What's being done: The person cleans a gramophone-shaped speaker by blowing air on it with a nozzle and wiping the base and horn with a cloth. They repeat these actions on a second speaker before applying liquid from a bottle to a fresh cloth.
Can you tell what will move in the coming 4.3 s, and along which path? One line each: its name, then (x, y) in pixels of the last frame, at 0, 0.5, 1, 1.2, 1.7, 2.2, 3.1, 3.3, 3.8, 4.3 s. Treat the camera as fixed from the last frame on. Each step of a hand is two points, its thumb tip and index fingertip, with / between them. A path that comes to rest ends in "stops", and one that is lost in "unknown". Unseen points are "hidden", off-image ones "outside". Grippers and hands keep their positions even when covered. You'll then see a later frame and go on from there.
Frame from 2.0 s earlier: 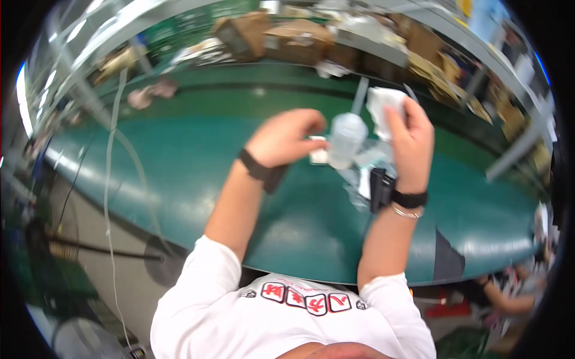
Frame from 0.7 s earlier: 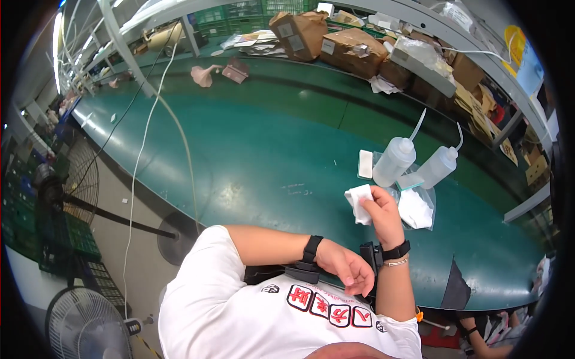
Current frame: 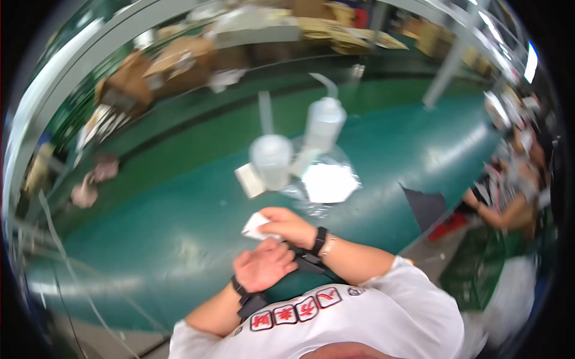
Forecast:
white wiping cloth: (256, 227) (252, 226) (249, 227) (255, 225) (265, 223) (270, 222) (251, 231) (248, 231) (245, 235) (274, 231)
pink gramophone-shaped speaker: (102, 171) (102, 171) (102, 171) (102, 171) (102, 171) (102, 171) (155, 133) (159, 128) (138, 195) (172, 283)
left hand: (244, 253)/(272, 248) (237, 249)/(266, 241) (241, 248)/(268, 236) (243, 246)/(269, 236) (264, 240)/(291, 232) (267, 242)/(298, 233) (151, 117)/(158, 117) (156, 117)/(162, 117) (116, 211)/(123, 191) (146, 307)/(146, 266)
right hand: (260, 229)/(250, 223) (257, 228)/(248, 223) (255, 231)/(248, 227) (259, 229)/(251, 225) (271, 226)/(265, 222) (274, 224)/(267, 219) (247, 234)/(241, 227) (248, 230)/(242, 223) (245, 243)/(244, 230) (325, 295)/(322, 281)

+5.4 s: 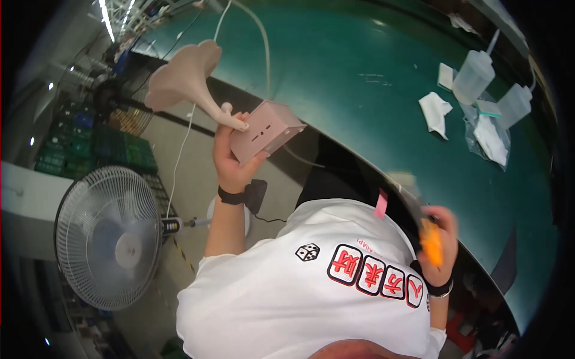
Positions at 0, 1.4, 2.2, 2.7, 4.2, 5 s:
white wiping cloth: (435, 113) (435, 113) (435, 113) (435, 113) (475, 34) (453, 24)
pink gramophone-shaped speaker: (256, 127) (231, 178) (392, 64) (426, 19) outside (459, 5)
orange air blow gun: (430, 239) (343, 194) (479, 267) (464, 270) hidden hidden
left hand: (264, 152)/(238, 115) (215, 190)/(224, 182) (351, 40)/(370, 40) (399, 5)/(410, 12) (437, 20)/outside (450, 51)/(450, 13)
right hand: (419, 239)/(425, 233) (354, 213)/(368, 205) (466, 259)/(467, 258) (436, 270)/(433, 268) (485, 37)/(491, 29) (453, 40)/(456, 27)

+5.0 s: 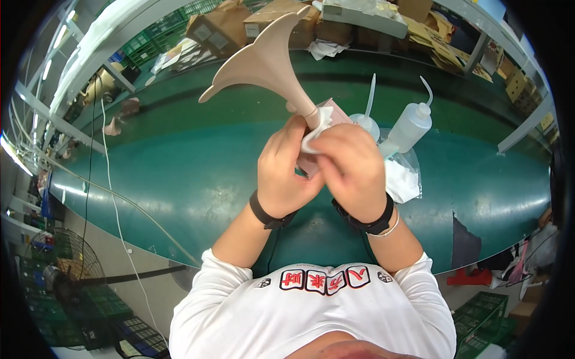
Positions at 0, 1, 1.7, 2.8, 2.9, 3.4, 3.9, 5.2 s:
white wiping cloth: (317, 128) (348, 130) (383, 118) (391, 145) (357, 125) (290, 84) (345, 150) (273, 173)
pink gramophone-shaped speaker: (319, 121) (302, 125) (368, 147) (317, 118) (310, 117) (306, 117) (272, 94) (291, 106)
left hand: (322, 159)/(310, 114) (315, 163)/(312, 126) (324, 186)/(292, 101) (330, 169)/(217, 116) (332, 169)/(217, 119) (316, 156)/(245, 135) (294, 142)/(149, 127) (310, 147)/(209, 136)
right hand: (322, 156)/(322, 138) (347, 145)/(355, 110) (423, 119)/(419, 107) (396, 146)/(400, 126) (355, 171)/(372, 137) (265, 200)/(283, 104) (367, 173)/(357, 163) (309, 194)/(283, 191)

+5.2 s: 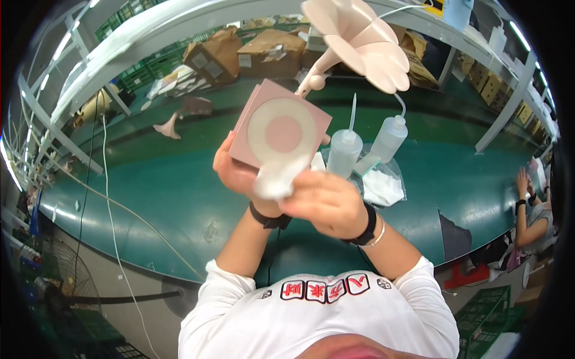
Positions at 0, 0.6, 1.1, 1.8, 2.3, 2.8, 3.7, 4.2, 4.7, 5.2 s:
white wiping cloth: (279, 177) (327, 188) hidden hidden (464, 304) (408, 294) (426, 296) (427, 303) (478, 312) (454, 314)
pink gramophone-shaped speaker: (287, 124) (258, 116) (510, 150) (482, 187) (489, 185) stops
pink gramophone-shaped speaker: (192, 108) (192, 108) (192, 108) (192, 108) (233, 97) (245, 100) (260, 241) stops
orange air blow gun: hidden hidden (421, 274) (421, 274) (421, 274) (423, 278) (446, 279) (463, 291) (442, 306) (443, 309)
left hand: (308, 152)/(232, 140) (314, 157)/(207, 163) (340, 215)/(353, 193) (242, 105)/(238, 100) (207, 118)/(203, 123) (188, 133)/(195, 130) (185, 196)/(169, 182) (416, 294)/(425, 275) (403, 306)/(400, 298) (433, 299)/(437, 287)
right hand: (310, 192)/(289, 188) (305, 133)/(298, 107) (514, 152)/(518, 148) (486, 195)/(491, 185) (460, 295)/(464, 290) (413, 281)/(415, 275) (442, 276)/(444, 270) (443, 282)/(442, 275) (487, 304)/(494, 287) (455, 317)/(466, 303)

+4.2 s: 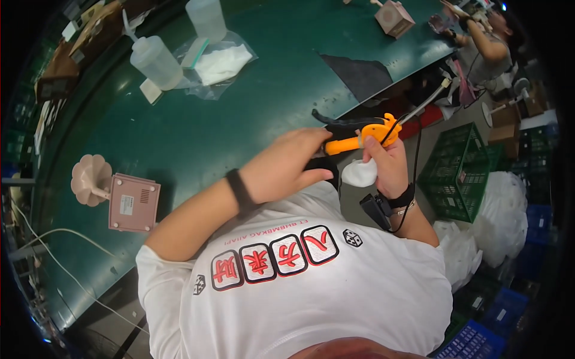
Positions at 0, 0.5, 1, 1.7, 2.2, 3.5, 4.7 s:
white wiping cloth: (359, 173) (449, 166) (412, 177) (369, 124) hidden hidden hidden
pink gramophone-shaped speaker: (128, 199) (128, 199) (128, 199) (128, 199) (113, 220) (164, 328) (143, 348)
orange air blow gun: (373, 136) (365, 173) (257, 206) (383, 30) (162, 137) (133, 245) (179, 235)
left hand: (329, 168)/(329, 137) (331, 188)/(324, 180) (346, 167)/(346, 147) (135, 226)/(107, 241) (129, 224)/(104, 225) (172, 328)/(162, 316) (146, 332)/(136, 327)
right hand: (367, 138)/(363, 130) (457, 152)/(456, 127) (415, 180)/(423, 157) (375, 70)/(375, 47) (290, 98)/(242, 88) (194, 186)/(180, 199) (265, 171)/(227, 185)

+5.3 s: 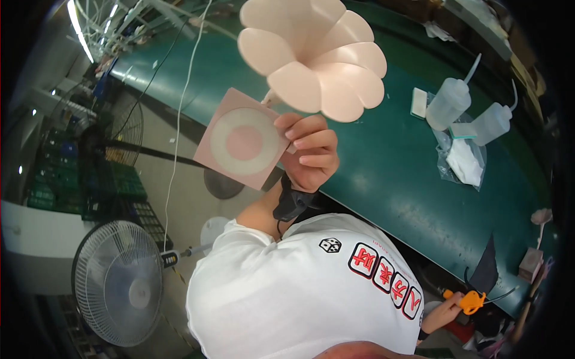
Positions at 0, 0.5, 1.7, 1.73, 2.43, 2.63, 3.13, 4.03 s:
white wiping cloth: hidden hidden (487, 173) (475, 162) (378, 153) (410, 146) (467, 145) hidden
pink gramophone-shaped speaker: (250, 133) (320, 82) (317, 111) (317, 110) (342, 130) (349, 122) (396, 113) (528, 79)
orange air blow gun: (470, 302) (432, 275) stops
left hand: (279, 122)/(273, 126) (351, 83)/(355, 80) (347, 98)/(352, 98) (343, 99)/(348, 99) (358, 97)/(373, 103) (353, 89)/(370, 94) (381, 140)/(371, 90) (382, 154)/(398, 104)
right hand: (459, 293)/(461, 290) (427, 276)/(426, 271) (499, 194)/(504, 186) (483, 171)/(487, 161) (380, 159)/(384, 142) (421, 150)/(422, 140) (448, 152)/(452, 112) unknown

